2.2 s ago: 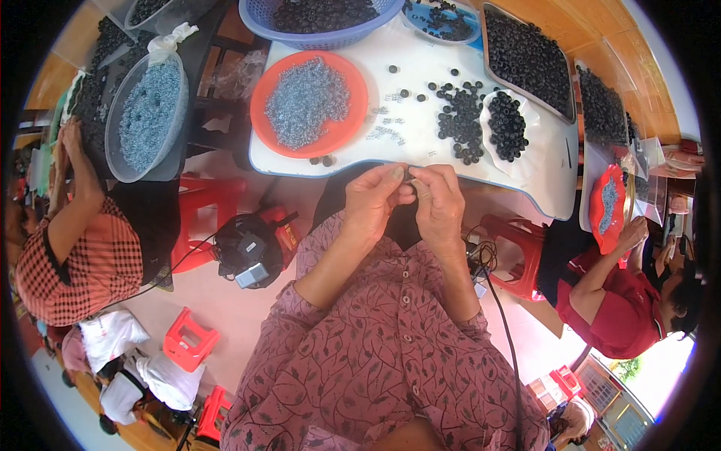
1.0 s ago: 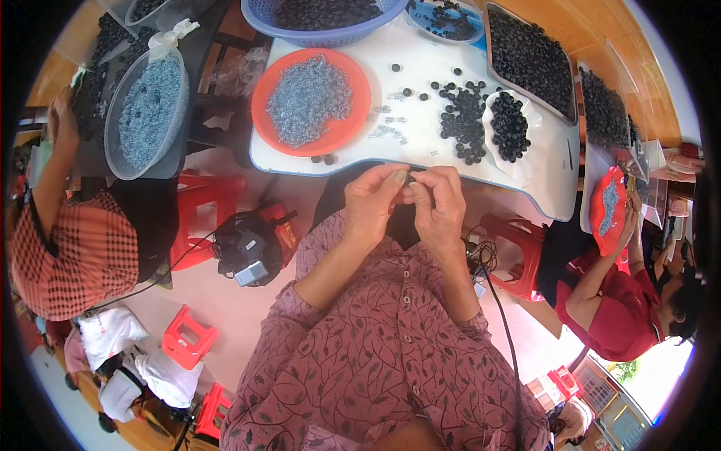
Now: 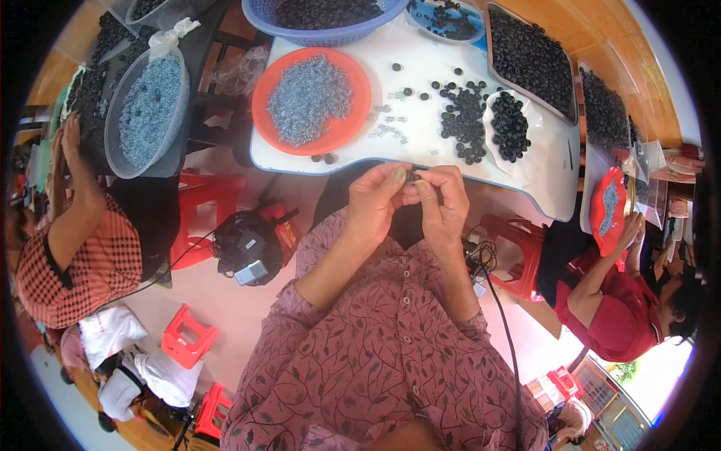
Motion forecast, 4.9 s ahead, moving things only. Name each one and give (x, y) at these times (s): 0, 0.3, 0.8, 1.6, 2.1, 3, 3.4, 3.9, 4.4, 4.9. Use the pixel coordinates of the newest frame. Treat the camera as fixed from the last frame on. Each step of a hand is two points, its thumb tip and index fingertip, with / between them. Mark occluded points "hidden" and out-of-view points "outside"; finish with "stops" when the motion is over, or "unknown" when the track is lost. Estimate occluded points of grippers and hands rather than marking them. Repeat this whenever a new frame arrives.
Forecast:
left hand: (398, 171)/(408, 167) (400, 171)/(408, 167) (400, 177)/(401, 172) (399, 176)/(404, 170) (404, 179)/(409, 174) (410, 160)/(413, 157) (415, 156)/(415, 149) (412, 160)/(414, 151) (402, 164)/(403, 154) (413, 162)/(418, 153)
right hand: (421, 180)/(422, 176) (421, 180)/(423, 175) (412, 183)/(415, 180) (419, 183)/(414, 175) (416, 182)/(413, 171) (431, 170)/(427, 164) (439, 168)/(438, 161) (438, 170)/(439, 161) stops

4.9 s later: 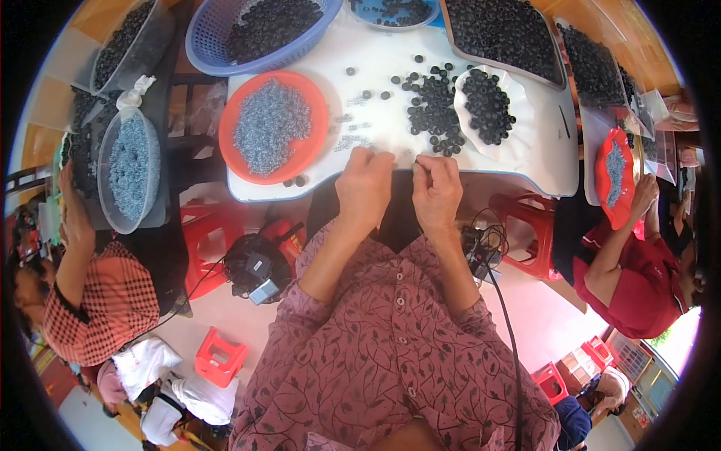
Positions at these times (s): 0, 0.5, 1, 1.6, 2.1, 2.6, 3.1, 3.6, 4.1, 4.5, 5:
black round plastic cap: hidden hidden hidden (373, 173) (374, 176) (372, 173) (364, 177) (374, 176) (380, 179) (383, 184) (387, 184)
left hand: (388, 166)/(391, 156) (391, 167)/(392, 157) (377, 166)/(375, 156) (365, 172)/(373, 160) (364, 175)/(374, 163) (359, 175)/(373, 161) (352, 180)/(365, 163) (361, 178)/(370, 164) (371, 179)/(377, 167) (376, 183)/(382, 172) (376, 184)/(387, 172)

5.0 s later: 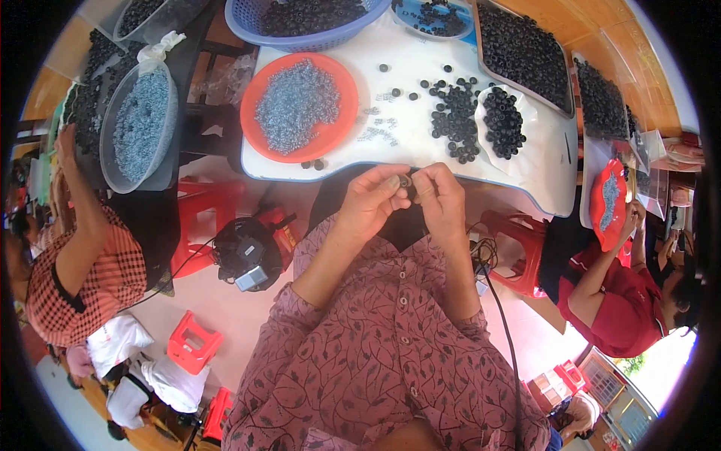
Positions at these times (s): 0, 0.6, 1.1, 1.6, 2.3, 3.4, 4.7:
small black plastic insert: hidden (436, 165) (435, 170) (428, 173) (414, 175) hidden hidden
right hand: (417, 177)/(420, 178) (450, 170)/(452, 164) (440, 172)/(440, 164) (430, 176)/(425, 166) (415, 181)/(413, 170) stops

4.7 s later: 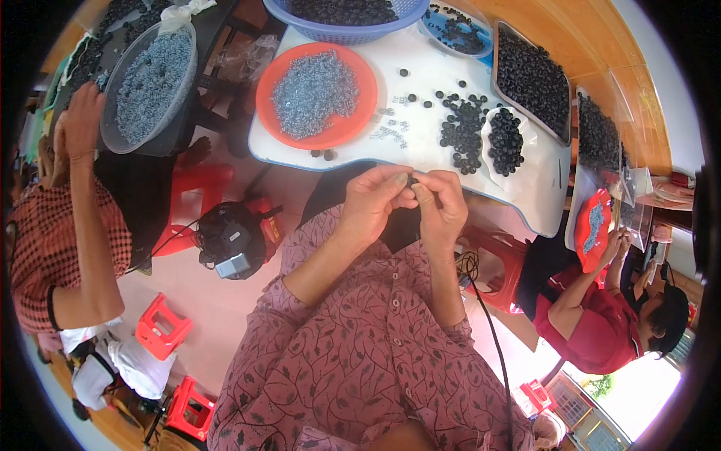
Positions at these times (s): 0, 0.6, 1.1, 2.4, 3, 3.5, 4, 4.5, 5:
black round plastic cap: (428, 104) (428, 104) (428, 104) (428, 104) (428, 104) (434, 114) (416, 164) (397, 174) (388, 176)
left hand: (397, 176)/(407, 169) (393, 185)/(396, 176) (391, 185)/(395, 176) (369, 22)/(368, 31) (420, 95)/(420, 89) (425, 119)/(427, 111) (405, 162)/(418, 160) (391, 176)/(399, 169) (382, 174)/(389, 170)
right hand: (415, 185)/(418, 177) (401, 192)/(405, 186) (405, 194)/(402, 185) (412, 188)/(409, 182) (413, 186)/(412, 179) (416, 185)/(416, 177) (425, 179)/(427, 170) (403, 181)/(402, 176) (418, 151)/(416, 139)

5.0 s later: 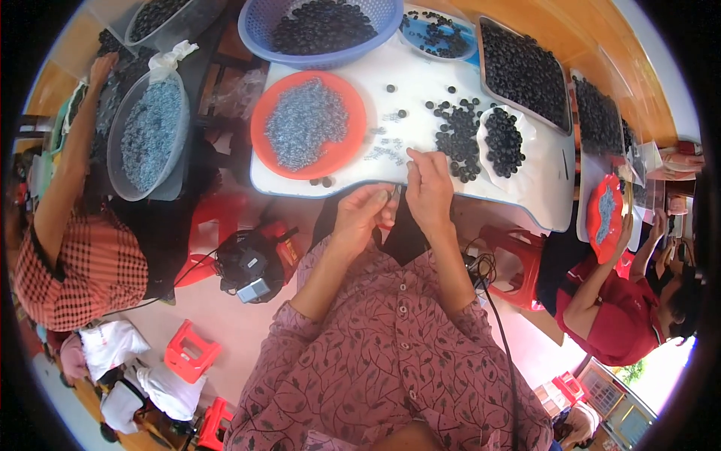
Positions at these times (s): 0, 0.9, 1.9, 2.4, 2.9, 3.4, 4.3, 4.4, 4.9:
small clear bluish plastic piece: hidden (398, 149) (399, 158) (399, 187) (401, 190) hidden hidden hidden hidden
left hand: (383, 193)/(390, 187) (381, 194)/(388, 188) (371, 187)/(383, 178) (368, 187)/(379, 179) (380, 191)/(392, 183) (385, 192)/(394, 185) (394, 197)/(402, 190) stops
right hand: (416, 165)/(412, 153) (402, 149)/(406, 145) (401, 158)/(406, 153) (406, 193)/(408, 186) (410, 197)/(412, 185) (409, 196)/(413, 179) (412, 199)/(411, 190) (412, 199)/(411, 190) (434, 168)/(438, 160)

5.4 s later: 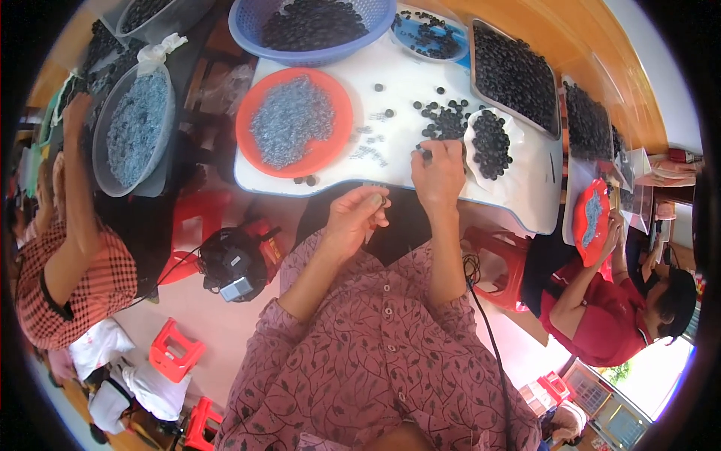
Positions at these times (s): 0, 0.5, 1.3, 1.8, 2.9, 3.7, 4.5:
small black plastic insert: (426, 154) hidden hidden hidden (403, 188) (397, 192) hidden
right hand: (419, 154)/(427, 145) (418, 154)/(421, 148) (395, 193)/(395, 179) (396, 196)/(394, 183) (406, 195)/(404, 183) (398, 198)/(399, 187) (396, 199)/(395, 190)

